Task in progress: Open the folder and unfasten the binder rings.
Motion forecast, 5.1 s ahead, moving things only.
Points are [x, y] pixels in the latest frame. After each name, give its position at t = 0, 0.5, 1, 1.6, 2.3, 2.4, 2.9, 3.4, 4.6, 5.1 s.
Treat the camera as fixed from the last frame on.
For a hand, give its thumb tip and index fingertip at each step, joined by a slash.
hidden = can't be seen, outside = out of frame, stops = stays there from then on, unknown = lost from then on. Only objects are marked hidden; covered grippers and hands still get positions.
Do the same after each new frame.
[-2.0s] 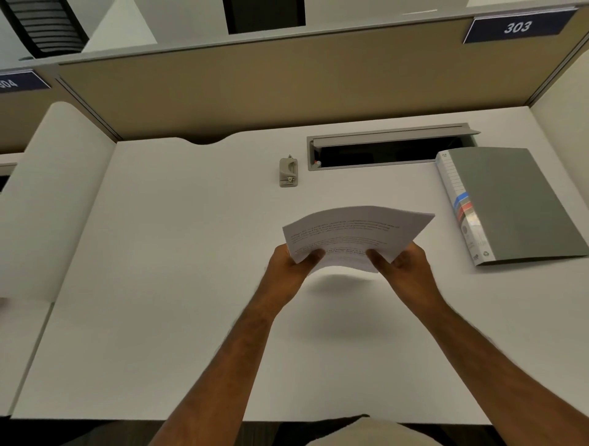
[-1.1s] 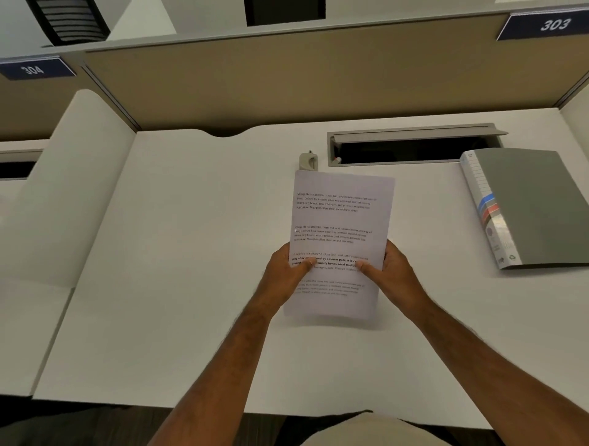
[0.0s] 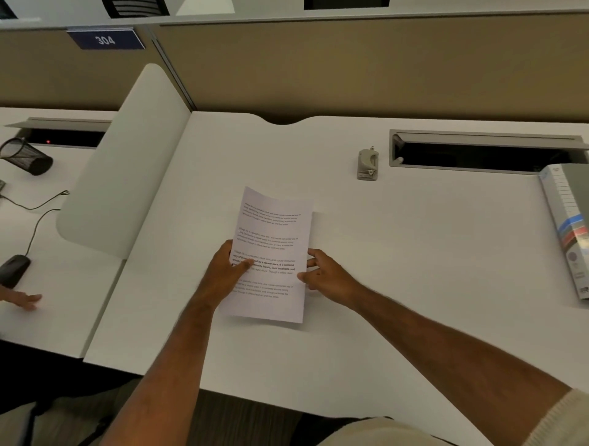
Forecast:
stack of printed punched paper: [269, 256] [261, 253] [265, 257] [255, 256] stops
grey ring binder folder: [571, 225] [571, 225] [571, 225] [571, 225] [571, 225] [571, 225] [571, 225] [577, 232] [550, 231] [490, 264]
left hand: [252, 259]/[246, 246] [243, 257]/[235, 242] [242, 256]/[225, 241] [300, 257]/[289, 235] [398, 281]/[382, 251] [412, 285]/[396, 254] [452, 301]/[438, 266] [461, 300]/[445, 268] [472, 271]/[444, 248] [457, 234]/[440, 228]
right hand: [300, 275]/[303, 254] [290, 280]/[290, 262] [291, 282]/[307, 252] [351, 274]/[366, 245] [462, 306]/[472, 278] [474, 310]/[486, 282] [545, 330]/[565, 311] outside [554, 292]/[568, 287] [475, 320]/[486, 318]

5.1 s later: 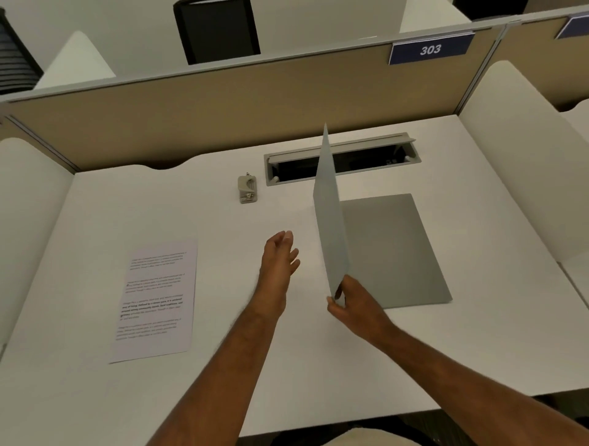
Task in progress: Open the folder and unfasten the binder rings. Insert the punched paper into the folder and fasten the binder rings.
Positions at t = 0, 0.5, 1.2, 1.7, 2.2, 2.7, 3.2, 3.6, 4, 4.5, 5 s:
grey ring binder folder: [368, 248] [307, 265] [293, 274] [291, 276] [295, 279] stops
left hand: [287, 234]/[284, 231] [227, 222]/[240, 223] [194, 261]/[186, 247] [256, 269]/[248, 251] [294, 262]/[290, 249] [304, 262]/[300, 256] [305, 262]/[300, 258] [302, 267]/[296, 261] [302, 268]/[297, 254] [272, 276]/[267, 257] [157, 290]/[146, 287]
right hand: [330, 301]/[336, 297] [292, 332]/[293, 324] [307, 292]/[309, 279] [304, 294]/[306, 281] [305, 298]/[308, 289] [308, 300]/[311, 289] [309, 299]/[310, 289] [310, 300]/[314, 288] [310, 299]/[313, 289] [311, 302]/[314, 292] [312, 305]/[317, 296]

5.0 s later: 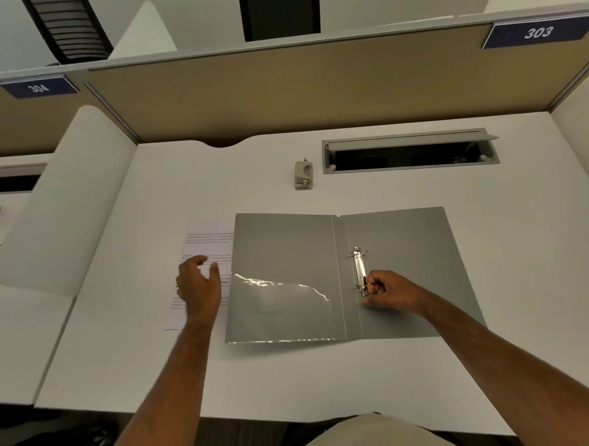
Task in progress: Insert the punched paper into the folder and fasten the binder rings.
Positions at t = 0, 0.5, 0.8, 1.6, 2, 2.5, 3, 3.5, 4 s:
stack of printed punched paper: [208, 250] [203, 274] [202, 275] [203, 266] [191, 230] [241, 185] [345, 226] [385, 264] [407, 265]
left hand: [214, 268]/[204, 263] [204, 292]/[168, 300] [207, 296]/[168, 303] [202, 288]/[186, 281] [187, 256]/[165, 251] [239, 223]/[217, 211] [337, 261]/[322, 244] [376, 287]/[362, 274] [359, 289]/[364, 293]
right hand: [367, 304]/[373, 296] [365, 301]/[372, 295] [363, 300]/[371, 295] [365, 302]/[369, 294] [361, 303]/[370, 283] [364, 289]/[372, 277] [384, 237]/[370, 237] [401, 251]/[405, 240] [421, 251]/[427, 239]

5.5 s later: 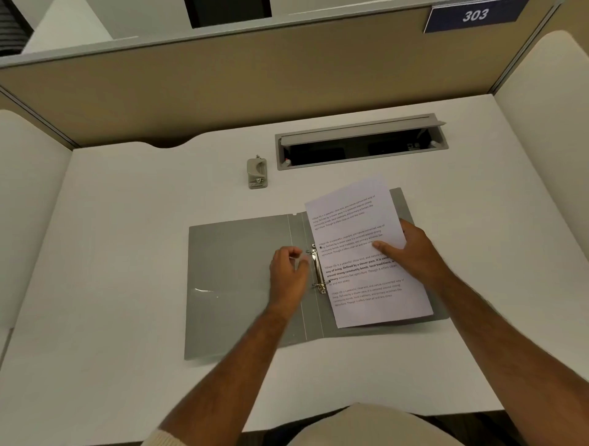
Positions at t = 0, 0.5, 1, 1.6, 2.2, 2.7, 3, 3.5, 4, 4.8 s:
left hand: [306, 258]/[303, 254] [316, 244]/[316, 247] [315, 244]/[316, 246] [314, 243]/[316, 241] [317, 285]/[303, 247] [317, 287]/[304, 247] [317, 285]/[305, 246] [320, 285]/[309, 246] [323, 285]/[311, 245] [327, 287]/[314, 250]
right hand: [375, 242]/[382, 224] [374, 240]/[381, 225] [375, 240]/[380, 225] [376, 246]/[384, 234] [378, 262]/[395, 243] [331, 285]/[327, 246] [331, 284]/[327, 246] [328, 285]/[323, 245] [335, 286]/[339, 260] [372, 309]/[408, 277]

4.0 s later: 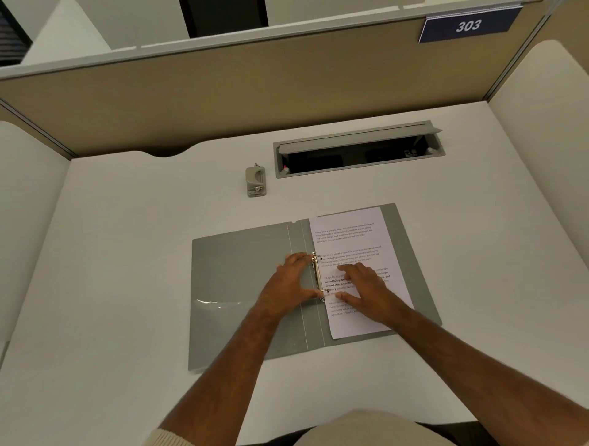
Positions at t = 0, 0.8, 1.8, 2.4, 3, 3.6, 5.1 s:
stack of printed punched paper: [356, 260] [356, 260] [349, 265] [359, 269] [348, 264] [346, 263] [338, 266]
left hand: [323, 294]/[310, 254] [328, 296]/[313, 258] [327, 297]/[312, 258] [309, 289]/[307, 256] [345, 258]/[346, 262] [340, 271]/[336, 265] [326, 262]/[316, 276]
right hand: [335, 295]/[339, 268] [372, 317]/[408, 284] [378, 316]/[396, 282] [394, 287]/[410, 275] [345, 293]/[356, 281] [342, 303]/[359, 280] [339, 305]/[361, 262]

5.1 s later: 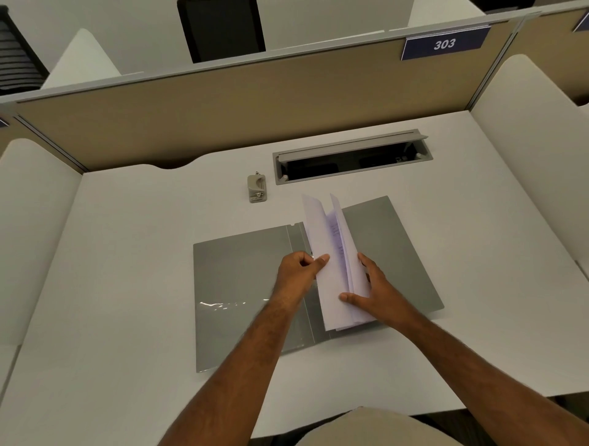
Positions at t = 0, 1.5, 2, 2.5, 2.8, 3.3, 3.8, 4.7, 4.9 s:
stack of printed punched paper: [336, 262] [322, 275] [330, 254] [330, 255] [331, 253] [320, 267] [314, 274] [314, 275] [320, 272]
left hand: [324, 255]/[315, 268] [278, 274]/[273, 275] [337, 265]/[334, 261] [337, 265]/[330, 265] [335, 263]/[328, 270] [295, 260]/[289, 271] [260, 274]/[254, 287] [265, 282]/[261, 283] [306, 272]/[307, 271]

